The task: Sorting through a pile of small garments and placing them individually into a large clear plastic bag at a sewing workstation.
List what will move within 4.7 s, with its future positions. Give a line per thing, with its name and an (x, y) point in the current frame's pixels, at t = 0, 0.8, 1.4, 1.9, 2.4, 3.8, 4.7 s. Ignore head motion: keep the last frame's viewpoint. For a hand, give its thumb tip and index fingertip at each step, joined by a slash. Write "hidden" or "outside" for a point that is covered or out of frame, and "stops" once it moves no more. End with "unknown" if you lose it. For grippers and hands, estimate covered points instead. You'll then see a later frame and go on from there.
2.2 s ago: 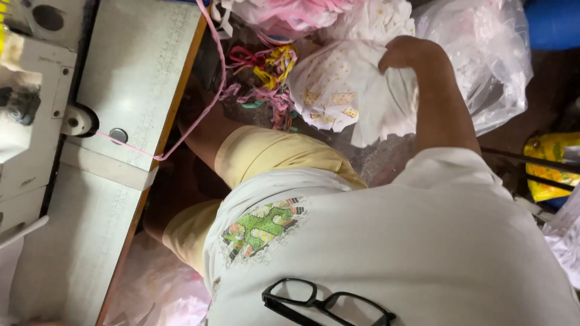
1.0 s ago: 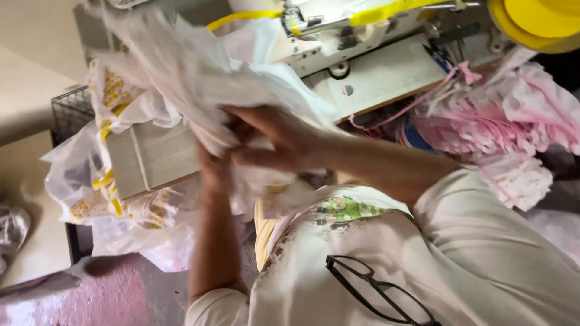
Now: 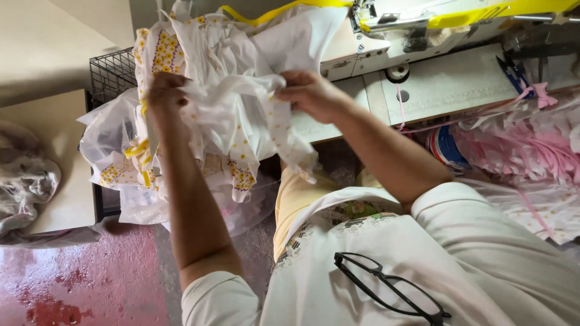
white garment with yellow flowers: (249, 100) (321, 87) (331, 77) (330, 69) (321, 60) (315, 58) (330, 56)
left hand: (187, 91)/(182, 82) (296, 2)/outside (337, 39)/(347, 36) (321, 10)/(322, 9) (314, 11)/outside (349, 63)/(356, 42) (307, 102)/(314, 88)
right hand: (272, 96)/(266, 86) (354, 126)/(347, 119) (352, 111)/(348, 106) (352, 97)/(348, 95) (344, 76)/(345, 83) (366, 113)/(359, 115) (382, 80)/(392, 76)

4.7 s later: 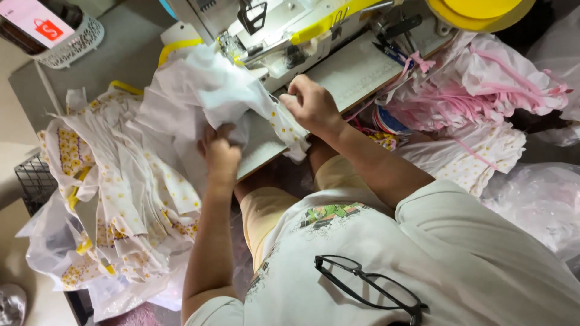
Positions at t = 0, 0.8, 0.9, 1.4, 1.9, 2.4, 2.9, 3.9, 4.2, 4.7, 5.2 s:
white garment with yellow flowers: (227, 95) (224, 101) (221, 96) (228, 94) (231, 84) (243, 95) (228, 99) (186, 64) (181, 48) (243, 119) (193, 143)
left hand: (226, 140)/(228, 125) (253, 128)/(244, 102) (253, 132)/(239, 100) (240, 118)/(224, 90) (263, 140)/(261, 128) (262, 164)/(272, 153) (224, 138)/(224, 120) (202, 58)/(199, 35) (173, 40)/(175, 19) (246, 122)/(234, 96) (273, 177)/(274, 167)
right hand: (280, 100)/(288, 93) (260, 130)/(265, 129) (265, 131)/(258, 128) (292, 131)/(290, 130) (274, 112)/(270, 107) (316, 73)/(308, 72) (280, 110)/(279, 119) (251, 87)/(241, 75) (253, 90)/(242, 72) (262, 146)/(260, 146) (200, 144)/(177, 137)

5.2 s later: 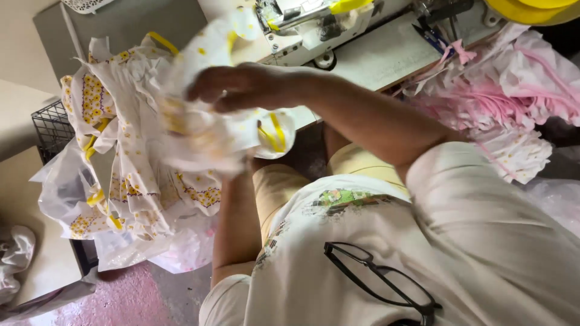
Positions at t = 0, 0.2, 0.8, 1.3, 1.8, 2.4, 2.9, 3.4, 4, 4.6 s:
white garment with yellow flowers: (213, 104) (188, 106) (240, 87) (260, 74) (257, 65) (255, 46) (255, 54) (248, 51) (214, 22) (188, 35)
left hand: (287, 152)/(289, 143) (234, 147)/(243, 135) (261, 63)/(263, 37) (266, 68)/(267, 66) (262, 68)/(251, 41) (281, 106)/(258, 69) (276, 125)/(274, 96) (257, 107)/(268, 96) (213, 28)/(221, 14) (226, 124)/(212, 109)
right hand: (222, 102)/(198, 94) (231, 105)/(230, 98) (275, 100)/(278, 99) (312, 79)/(314, 82) (304, 97)/(306, 98) (292, 94)/(292, 93) (295, 93)/(293, 76) (299, 87)/(294, 73) (258, 62)/(251, 51) (202, 41)/(179, 31)

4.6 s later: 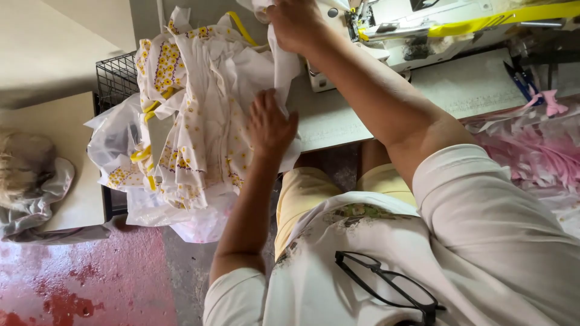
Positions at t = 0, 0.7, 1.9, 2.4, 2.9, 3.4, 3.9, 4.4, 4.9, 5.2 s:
white garment with yellow flowers: (254, 91) (184, 73) (254, 113) (192, 111) (234, 92) (223, 68) (287, 125) (285, 114) (338, 96) (345, 98)
left hand: (284, 117)/(274, 99) (108, 56)/(106, 34) (281, 179)/(294, 158) (149, 112)/(138, 107) (274, 155)/(274, 133) (182, 78)/(178, 71) (187, 93)/(176, 60) (226, 45)/(231, 37) (330, 48)/(333, 54) (355, 57)/(361, 38)
right hand: (284, 30)/(264, 16) (244, 32)/(234, 19) (258, 38)/(232, 20) (222, 118)/(214, 90) (287, 87)/(283, 75) (260, 68)/(262, 63) (347, 108)/(348, 108) (365, 128)/(345, 110) (363, 98)/(363, 99) (363, 114)/(366, 117)

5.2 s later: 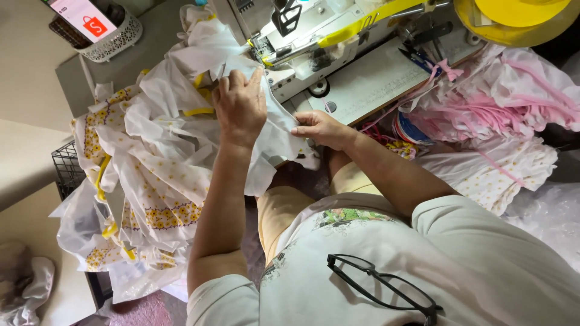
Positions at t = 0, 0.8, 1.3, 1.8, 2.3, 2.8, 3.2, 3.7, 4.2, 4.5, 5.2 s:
white garment with yellow flowers: (267, 122) (266, 107) (257, 88) (269, 104) (292, 123) (266, 134) (274, 124) (278, 113) (280, 115) (283, 114) (254, 106)
left hand: (260, 87)/(259, 70) (250, 144)/(246, 128) (226, 74)/(216, 50) (289, 144)/(287, 143) (289, 148)/(297, 140) (246, 156)/(252, 145) (261, 156)/(267, 143) (279, 166)/(285, 159) (271, 169)/(282, 165) (275, 164)/(288, 156) (230, 111)/(231, 103)
right hand: (291, 131)/(294, 132) (304, 124)/(301, 128) (286, 109)/(284, 109) (319, 204)/(314, 198) (269, 180)/(268, 173) (375, 159)/(369, 154) (510, 165)/(510, 158) (431, 125)/(444, 111) (338, 147)/(326, 140) (382, 74)/(381, 72) (302, 121)/(300, 129)

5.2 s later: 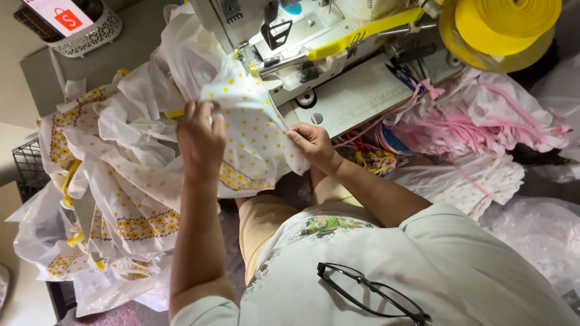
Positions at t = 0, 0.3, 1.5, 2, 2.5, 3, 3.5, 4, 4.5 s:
white garment with yellow flowers: (240, 113) (233, 99) (191, 46) (266, 130) (196, 149) (230, 126) (242, 124) (238, 110) (245, 114)
left hand: (215, 117)/(217, 109) (209, 50)/(206, 45) (177, 62)/(179, 50) (242, 146)/(239, 131) (259, 208)/(262, 187) (240, 103)/(237, 92) (259, 103)/(247, 77) (253, 115)/(249, 101) (269, 127)/(255, 100)
right hand: (289, 131)/(287, 138) (283, 121)/(282, 126) (267, 109)/(260, 89) (305, 161)/(308, 162) (200, 135)/(192, 128) (252, 139)/(254, 140) (299, 132)/(299, 137) (293, 117)/(293, 121) (298, 141)/(295, 141)

